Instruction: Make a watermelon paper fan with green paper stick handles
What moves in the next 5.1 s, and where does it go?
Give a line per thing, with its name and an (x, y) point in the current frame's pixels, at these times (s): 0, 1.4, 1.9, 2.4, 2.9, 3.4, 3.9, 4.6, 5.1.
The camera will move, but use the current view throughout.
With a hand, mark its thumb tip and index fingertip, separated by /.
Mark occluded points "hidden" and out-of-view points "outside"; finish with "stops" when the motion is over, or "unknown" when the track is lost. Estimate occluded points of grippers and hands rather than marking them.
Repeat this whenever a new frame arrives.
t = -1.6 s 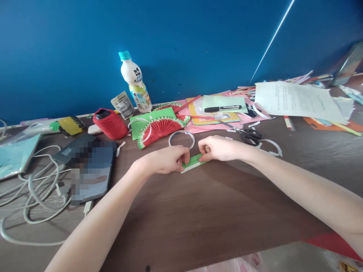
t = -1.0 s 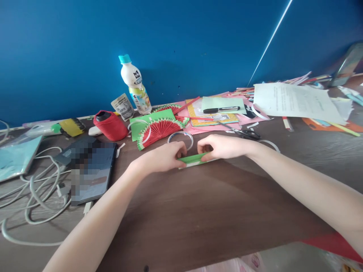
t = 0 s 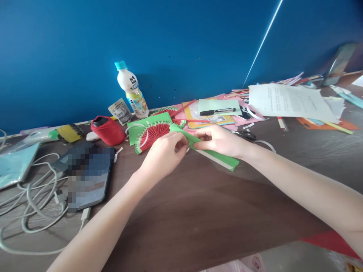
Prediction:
green paper stick: (204, 148) (207, 148) (200, 137) (193, 156) (182, 162) (181, 146) (185, 142) stops
left hand: (184, 147)/(186, 150) (178, 148)/(181, 148) (157, 151)/(153, 156) (182, 154)/(179, 160) (190, 162)/(189, 168) (188, 145)/(189, 149) (188, 149)/(192, 149) stops
right hand: (194, 148)/(194, 149) (197, 146)/(200, 147) (200, 141)/(200, 143) (197, 158)/(193, 158) (194, 154)/(186, 153) (192, 144)/(193, 147) stops

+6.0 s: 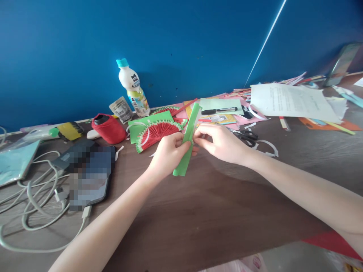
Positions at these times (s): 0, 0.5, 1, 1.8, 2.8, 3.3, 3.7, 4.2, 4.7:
green paper stick: (187, 141) (188, 141) (177, 145) (183, 163) (185, 167) (185, 168) (186, 167) (187, 161) (188, 163)
left hand: (194, 144)/(196, 143) (192, 146)/(193, 150) (184, 146)/(184, 148) (183, 163)/(179, 167) (170, 166)/(174, 167) (176, 173)/(175, 171) (175, 172)/(175, 170) (170, 163)/(176, 164) (174, 168)/(175, 166)
right hand: (197, 140)/(198, 147) (198, 142)/(199, 150) (219, 120)/(220, 123) (197, 154)/(195, 154) (203, 155)/(204, 160) (204, 163)/(204, 160) (204, 161)/(201, 158) (205, 155)/(202, 157) (204, 162)/(205, 159)

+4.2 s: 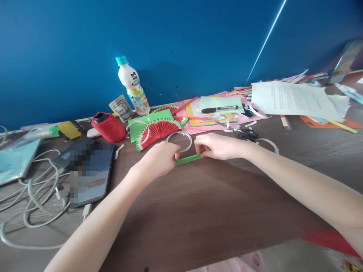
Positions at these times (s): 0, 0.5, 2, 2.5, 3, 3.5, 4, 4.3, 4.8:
green paper stick: (187, 159) (188, 161) (189, 150) (189, 150) (190, 151) (190, 149) (189, 146) (192, 148) (199, 135)
left hand: (170, 162)/(175, 162) (174, 166)/(175, 165) (184, 151)/(186, 156) (183, 153)/(187, 159) (186, 153)/(185, 162) (182, 155)/(183, 160) (177, 153)/(176, 160) (183, 151)/(183, 158) (164, 128)/(167, 128)
right hand: (205, 154)/(202, 155) (204, 160)/(205, 158) (193, 152)/(190, 155) (192, 151)/(192, 157) (197, 150)/(197, 158) (201, 148)/(203, 156) (203, 145)/(206, 152) (198, 150)/(203, 157) (203, 123)/(203, 128)

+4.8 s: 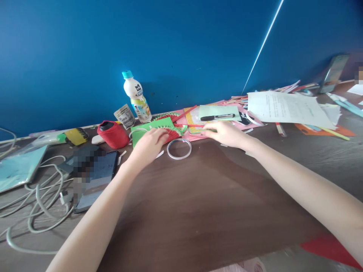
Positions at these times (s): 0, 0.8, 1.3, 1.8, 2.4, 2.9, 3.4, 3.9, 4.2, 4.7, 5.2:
green paper stick: (200, 142) (213, 124) stops
small green paper sheet: (151, 126) (148, 127) (156, 99) (170, 172) (184, 121) (185, 129) (193, 145) (179, 170) (182, 169) stops
watermelon paper fan: (165, 137) (161, 137) (160, 134) (160, 135) (155, 135) (156, 135) stops
left hand: (166, 136)/(168, 136) (157, 146)/(158, 134) (152, 144)/(154, 133) (152, 139)/(157, 133) (167, 152)/(170, 143) (172, 155)/(170, 144) (160, 146)/(159, 135) (172, 161)/(172, 163) (168, 161)/(167, 158) (168, 163)/(169, 156) (185, 193)/(184, 183)
right hand: (202, 131)/(203, 135) (166, 118)/(161, 116) (179, 97)/(174, 94) (204, 169)/(200, 174) (216, 124)/(214, 121) (213, 132)/(213, 128) (213, 144)/(208, 141) (203, 178)/(196, 179) (198, 169)/(198, 171) (194, 155)/(193, 153) (199, 188)/(201, 174)

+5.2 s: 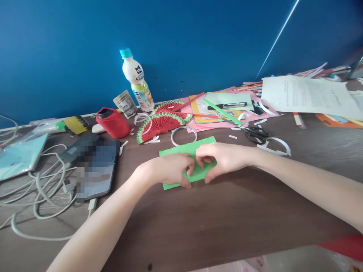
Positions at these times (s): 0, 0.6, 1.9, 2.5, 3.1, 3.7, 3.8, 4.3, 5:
small green paper sheet: (189, 160) (192, 162) (192, 161) (192, 161) (192, 160) (193, 156) (194, 155) (193, 144) (120, 71)
left hand: (189, 186)/(188, 176) (188, 182)/(186, 181) (182, 177)/(176, 179) (182, 177)/(176, 177) (177, 179)/(173, 179) (167, 169)/(163, 168) (166, 168)/(162, 166) (171, 160)/(167, 162) (141, 116)/(139, 112)
right hand: (205, 182)/(207, 167) (221, 174)/(224, 168) (222, 168)/(225, 167) (203, 173)/(213, 171) (203, 172)/(214, 169) (213, 173)/(219, 169) (219, 173)/(220, 169) (226, 151)/(229, 150) (229, 122)/(224, 123)

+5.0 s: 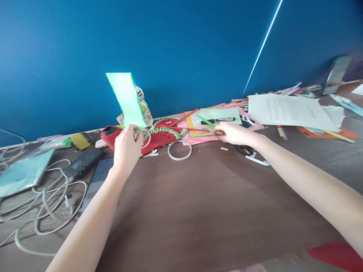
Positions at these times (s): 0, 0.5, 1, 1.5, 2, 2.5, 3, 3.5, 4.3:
green paper stick: (211, 125) (211, 125) (211, 125) (211, 125) (205, 123) (216, 131) hidden hidden hidden
small green paper sheet: (126, 100) (133, 125) (134, 120) stops
thin white tape roll: (180, 150) (180, 150) (180, 150) (180, 150) (180, 150) (180, 150) (177, 150) (172, 121) (159, 126)
left hand: (142, 134)/(141, 131) (155, 146)/(149, 135) (156, 146)/(146, 134) (153, 146)/(145, 134) (154, 147)/(147, 134) (154, 147)/(150, 135) (177, 160)/(177, 159) (166, 131)/(169, 131) (183, 153)/(187, 155)
right hand: (220, 137)/(216, 137) (213, 133)/(208, 136) (202, 135)/(200, 137) (201, 132)/(201, 136) (205, 133)/(204, 137) (208, 122)/(209, 126) (203, 137)/(202, 138) (204, 139)/(202, 139) (210, 129)/(208, 134)

